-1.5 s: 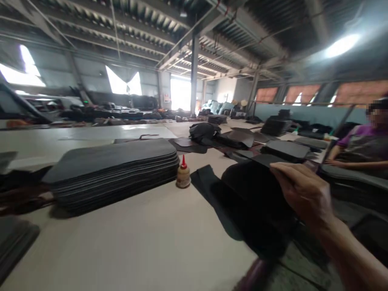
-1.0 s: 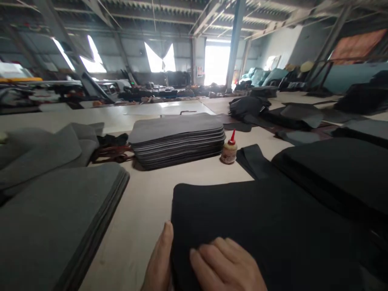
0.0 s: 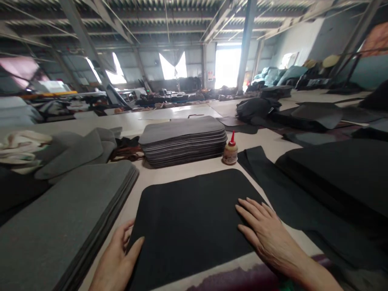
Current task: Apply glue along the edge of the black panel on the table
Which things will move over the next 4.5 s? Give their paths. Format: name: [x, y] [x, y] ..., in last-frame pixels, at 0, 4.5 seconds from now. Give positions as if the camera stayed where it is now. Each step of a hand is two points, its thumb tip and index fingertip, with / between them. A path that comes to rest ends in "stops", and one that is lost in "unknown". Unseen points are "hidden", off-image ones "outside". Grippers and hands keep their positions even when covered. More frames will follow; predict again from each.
glue bottle with red nozzle: [230, 152] [187, 214]
left hand: [147, 233]/[136, 220] [233, 259]/[221, 242]
right hand: [240, 224]/[235, 207] [181, 221]/[187, 204]

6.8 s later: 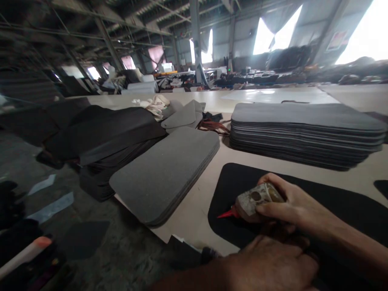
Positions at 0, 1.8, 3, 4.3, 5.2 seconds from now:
glue bottle with red nozzle: [255, 203] [256, 193] [258, 157] [271, 161] [326, 171]
left hand: outside/[317, 260] [317, 277]/[312, 264] [318, 274]/[305, 263] [297, 260]/[297, 252] [313, 290]/[303, 251]
right hand: [259, 204]/[260, 192] [260, 195]/[261, 185] [257, 159]/[265, 154] [274, 164]/[280, 157] [332, 176]/[337, 166]

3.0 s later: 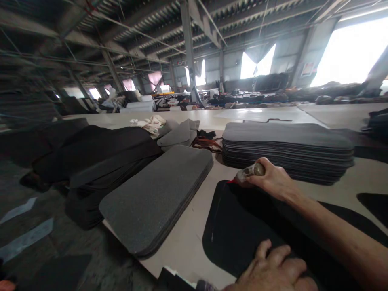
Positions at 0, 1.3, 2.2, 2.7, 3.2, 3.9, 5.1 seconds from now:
glue bottle with red nozzle: [249, 174] [260, 178] [311, 186] [384, 206] outside outside outside
left hand: outside [300, 290]/[298, 279] outside/[303, 278] [273, 268]/[281, 255] [281, 271]/[259, 220] [266, 254]/[256, 217] [263, 250]/[255, 216]
right hand: [248, 177]/[255, 171] [263, 181]/[269, 174] [316, 192]/[320, 181] [386, 210]/outside outside outside outside

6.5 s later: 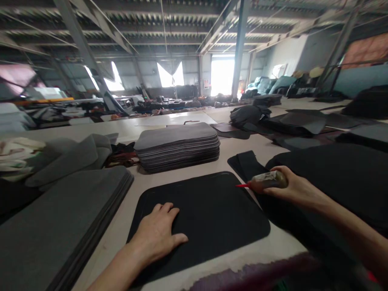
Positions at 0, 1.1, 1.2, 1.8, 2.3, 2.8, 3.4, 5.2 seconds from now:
glue bottle with red nozzle: [266, 182] [271, 183] [275, 184] [308, 217] [287, 225] [237, 231] [172, 240] [236, 163]
left hand: [183, 235]/[178, 211] [184, 235]/[178, 211] [184, 234]/[178, 211] [185, 233]/[178, 210] [184, 230]/[179, 211] [117, 240]/[128, 231] [119, 250]/[133, 239] [121, 248]/[130, 239]
right hand: [264, 188]/[271, 172] [271, 188]/[273, 173] [274, 191]/[276, 176] [307, 225]/[305, 201] [288, 236]/[281, 206] unknown

